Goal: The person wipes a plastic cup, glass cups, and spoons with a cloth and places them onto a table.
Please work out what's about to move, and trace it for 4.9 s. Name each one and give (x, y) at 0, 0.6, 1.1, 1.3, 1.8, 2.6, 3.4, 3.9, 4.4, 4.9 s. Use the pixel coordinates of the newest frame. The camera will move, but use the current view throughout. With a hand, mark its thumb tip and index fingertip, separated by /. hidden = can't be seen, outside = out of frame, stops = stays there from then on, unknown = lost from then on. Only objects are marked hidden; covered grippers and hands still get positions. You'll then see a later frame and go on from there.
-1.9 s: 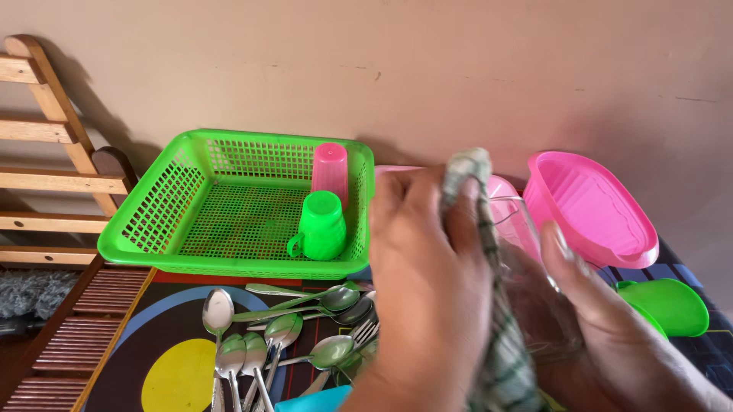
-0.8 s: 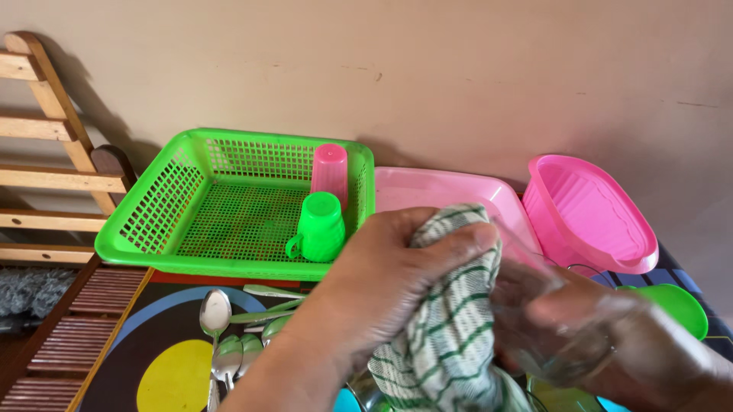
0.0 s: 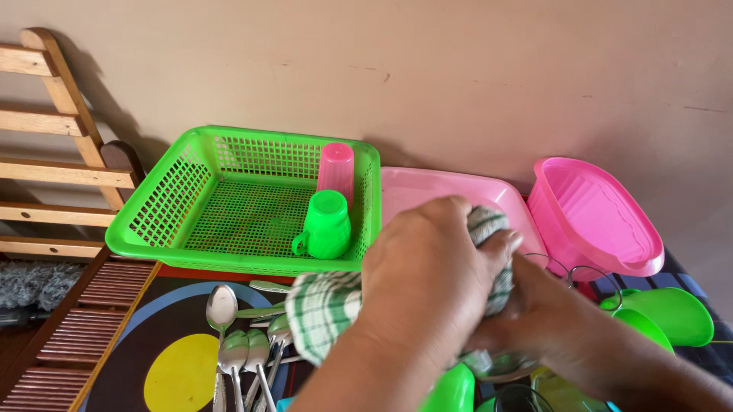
clear drinking glass: (502, 320) (498, 321) (514, 295) (506, 300) (512, 288) (475, 236) (465, 246) (470, 253) (433, 300) (509, 331)
green and white checked cloth: (344, 303) (447, 317) (449, 338) (450, 347) (440, 311) (482, 299) (439, 279) (432, 299) (337, 224) outside
left hand: (503, 236)/(461, 229) (479, 236)/(450, 243) (454, 231)/(456, 248) (449, 234)/(445, 252) (490, 284)/(457, 238) (472, 245)/(442, 195) (459, 289)/(400, 221) (436, 284)/(414, 242) (351, 206)/(320, 198) (457, 396)/(471, 367)
right hand: (464, 338)/(454, 279) (467, 280)/(433, 274) (505, 234)/(482, 271) (492, 244)/(481, 277) (495, 234)/(458, 248) (493, 203)/(436, 225) (489, 222)/(451, 222) (491, 211)/(440, 231) (452, 251)/(411, 268) (480, 254)/(467, 295)

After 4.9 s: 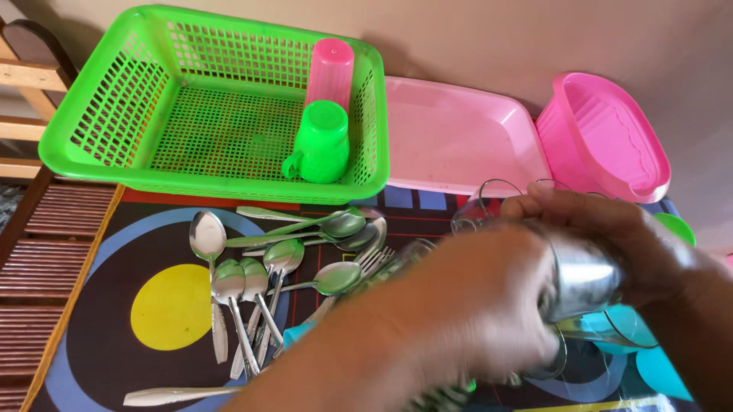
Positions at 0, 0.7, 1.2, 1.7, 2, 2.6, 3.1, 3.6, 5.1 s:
clear drinking glass: (567, 272) (546, 258) (548, 258) (532, 216) (557, 160) (557, 192) (508, 277) (498, 294) (527, 231)
green and white checked cloth: (458, 372) (457, 341) (452, 297) (485, 139) (551, 210) (543, 156) (349, 257) (356, 272) (478, 259)
left hand: (535, 344)/(537, 312) (551, 290)/(544, 251) (521, 194)/(498, 183) (502, 140)/(483, 115) (604, 190)/(527, 132) (573, 175)/(499, 119) (532, 126)/(482, 160) (517, 163)/(476, 184) (498, 110)/(489, 134)
right hand: (540, 191)/(516, 235) (540, 211)/(488, 245) (588, 196)/(487, 221) (567, 169)/(491, 168) (607, 123)/(511, 157) (581, 171)/(505, 165) (518, 247)/(462, 233) (467, 299)/(440, 242) (542, 192)/(473, 194)

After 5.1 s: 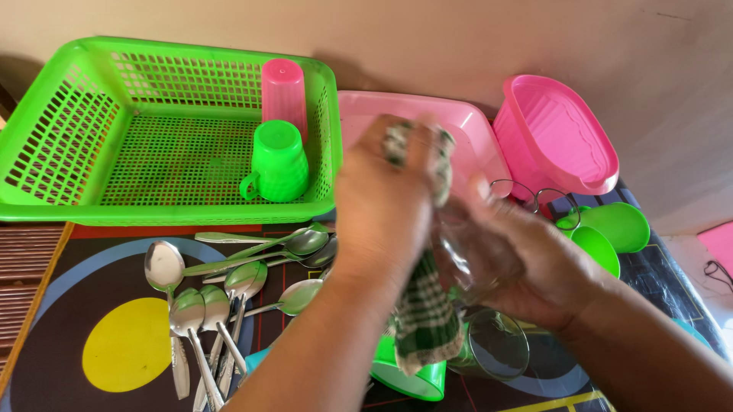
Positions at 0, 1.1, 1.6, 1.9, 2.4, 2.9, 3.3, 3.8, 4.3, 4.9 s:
clear drinking glass: (472, 243) (475, 213) (483, 234) (518, 217) (479, 178) (497, 182) (512, 185) (532, 190) (547, 184) (548, 248)
green and white checked cloth: (424, 275) (421, 145) (434, 160) (363, 305) (393, 247) (431, 239) (538, 170) (416, 276) (520, 223) (535, 283)
left hand: (429, 125)/(428, 148) (430, 177)/(429, 137) (428, 164)/(430, 148) (484, 203)/(493, 147) (524, 232)/(527, 153) (565, 263)/(577, 174) (543, 250)/(538, 194) (590, 251)/(573, 222) (504, 226)/(510, 200) (593, 334)/(614, 232)
right hand: (479, 204)/(422, 208) (489, 170)/(424, 188) (495, 184)/(424, 197) (534, 156)/(473, 169) (549, 167)/(508, 151) (566, 177)/(533, 168) (521, 184)/(501, 183) (529, 215)/(502, 196) (592, 144)/(505, 175) (574, 159)/(512, 208)

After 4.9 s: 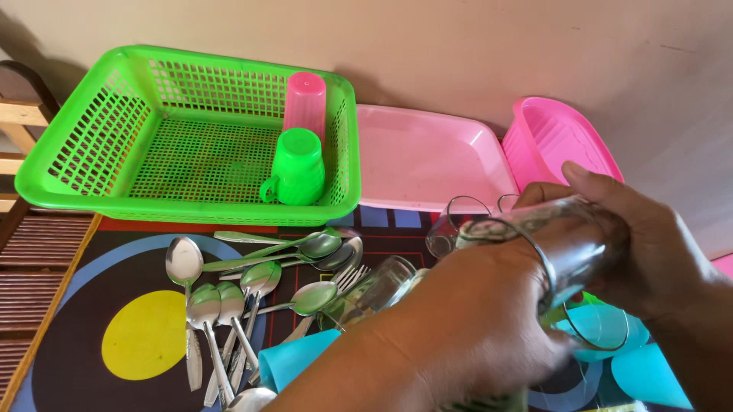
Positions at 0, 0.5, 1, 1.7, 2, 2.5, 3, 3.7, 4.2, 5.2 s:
clear drinking glass: (550, 250) (551, 227) (562, 210) (537, 242) (542, 225) (537, 237) (518, 236) (497, 232) (490, 203) (566, 251)
green and white checked cloth: (538, 275) (518, 331) (499, 202) (502, 355) (455, 219) (525, 269) (509, 311) (468, 249) (513, 317) (477, 250)
left hand: (592, 319)/(610, 229) (586, 287)/(585, 185) (591, 287)/(592, 230) (555, 302)/(577, 220) (569, 302)/(550, 236) (567, 295)/(538, 240) (563, 277)/(528, 239) (461, 179)/(433, 142) (467, 173)/(440, 149) (503, 91)/(515, 115)
right hand: (574, 168)/(516, 213) (602, 143)/(546, 181) (586, 173)/(522, 204) (593, 187)/(536, 199) (564, 182)/(518, 225) (570, 179)/(510, 203) (582, 197)/(533, 183) (523, 217)/(466, 194) (519, 191)/(436, 195) (576, 192)/(482, 189)

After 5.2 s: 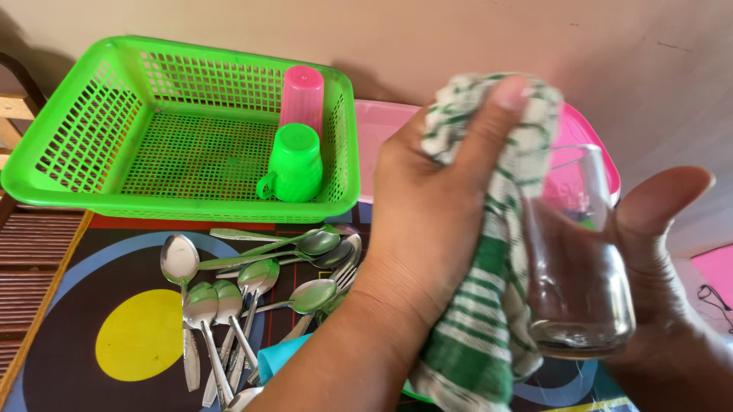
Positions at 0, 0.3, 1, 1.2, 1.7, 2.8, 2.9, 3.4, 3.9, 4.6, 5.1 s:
clear drinking glass: (573, 252) (517, 296) (497, 278) (514, 300) (550, 296) (519, 271) (509, 290) (514, 304) (545, 297) (551, 196) (529, 161)
green and white checked cloth: (487, 252) (526, 164) (451, 278) (493, 249) (541, 193) (469, 262) (343, 266) (354, 255) (534, 161) (497, 282) (487, 289)
left hand: (518, 89)/(526, 114) (559, 172)/(518, 159) (468, 142)/(450, 168) (533, 151)/(502, 173) (581, 138)/(537, 155) (480, 119)/(466, 159) (516, 171)/(468, 177) (545, 154)/(501, 157) (563, 140)/(526, 159) (453, 186)/(488, 197) (454, 182)/(469, 214)
right hand: (584, 192)/(487, 189) (560, 248)/(474, 203) (558, 227)/(463, 226) (544, 236)/(478, 234) (567, 237)/(465, 235) (620, 210)/(474, 228) (555, 235)/(457, 235) (557, 232)/(470, 236) (600, 229)/(479, 232) (577, 146)/(505, 141) (555, 111)/(515, 123)

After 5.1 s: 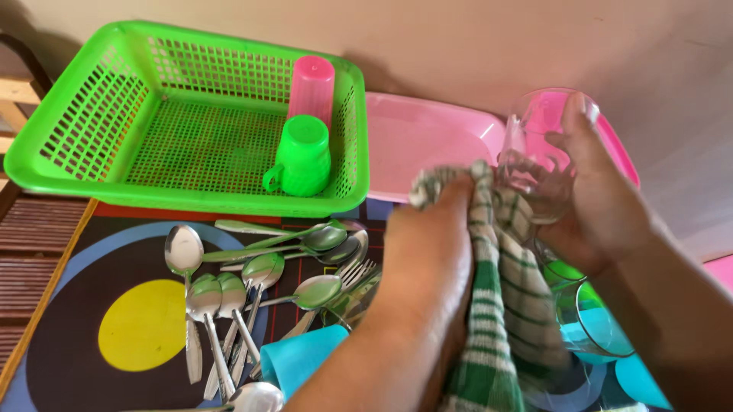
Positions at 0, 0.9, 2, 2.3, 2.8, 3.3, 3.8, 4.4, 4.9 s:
clear drinking glass: (545, 158) (398, 136) (371, 108) (363, 117) stops
green and white checked cloth: (495, 292) (435, 237) (430, 232) (428, 234) (304, 233) (106, 347) (119, 344) (155, 325) (137, 286)
large metal spoon: (187, 277) (187, 277) (187, 277) (187, 277) (187, 277) (207, 241) (233, 234) (288, 242) hidden
left hand: (465, 178)/(479, 213) (421, 152)/(411, 166) (416, 150)/(396, 135) (426, 157)/(415, 136) (422, 171)/(412, 170) (211, 261)/(185, 245) (224, 258)/(201, 242) (252, 248)/(250, 235) (259, 235)/(262, 175)
right hand: (577, 104)/(531, 117) (420, 116)/(393, 150) (415, 109)/(407, 132) (416, 96)/(398, 117) (423, 127)/(378, 131) (341, 243)/(318, 243) (320, 254)/(299, 256) (313, 255)/(297, 260) (334, 247)/(316, 233)

